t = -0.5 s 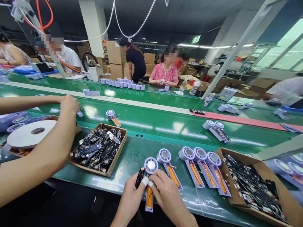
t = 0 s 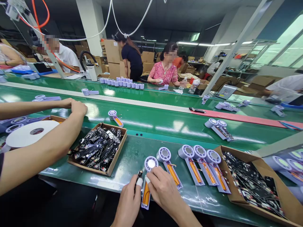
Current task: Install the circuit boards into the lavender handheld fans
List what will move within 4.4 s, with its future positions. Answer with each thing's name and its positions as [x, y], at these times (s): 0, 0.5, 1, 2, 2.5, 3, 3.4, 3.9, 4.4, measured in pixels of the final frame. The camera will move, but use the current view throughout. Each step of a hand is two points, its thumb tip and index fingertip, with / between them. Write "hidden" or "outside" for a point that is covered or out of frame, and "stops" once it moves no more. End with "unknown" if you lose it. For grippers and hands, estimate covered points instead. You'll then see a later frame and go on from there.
small black circuit board: [139, 177] [142, 180] [140, 181] [138, 182] [138, 183] [137, 186] [135, 188] [135, 186] [139, 182]
left hand: [139, 182]/[141, 177] [137, 186]/[144, 179] [137, 184]/[144, 187] [142, 183]/[143, 176] [142, 184]/[147, 183] [139, 185]/[140, 176] [140, 187]/[145, 180] [139, 185]/[146, 181] [135, 192]/[143, 176]
right hand: [151, 178]/[148, 183] [151, 178]/[148, 183] [150, 178]/[144, 178] [151, 181]/[148, 181] [150, 186]/[142, 185] [151, 180]/[144, 180] [151, 180]/[144, 180] [151, 180]/[144, 180] [156, 187]/[152, 178]

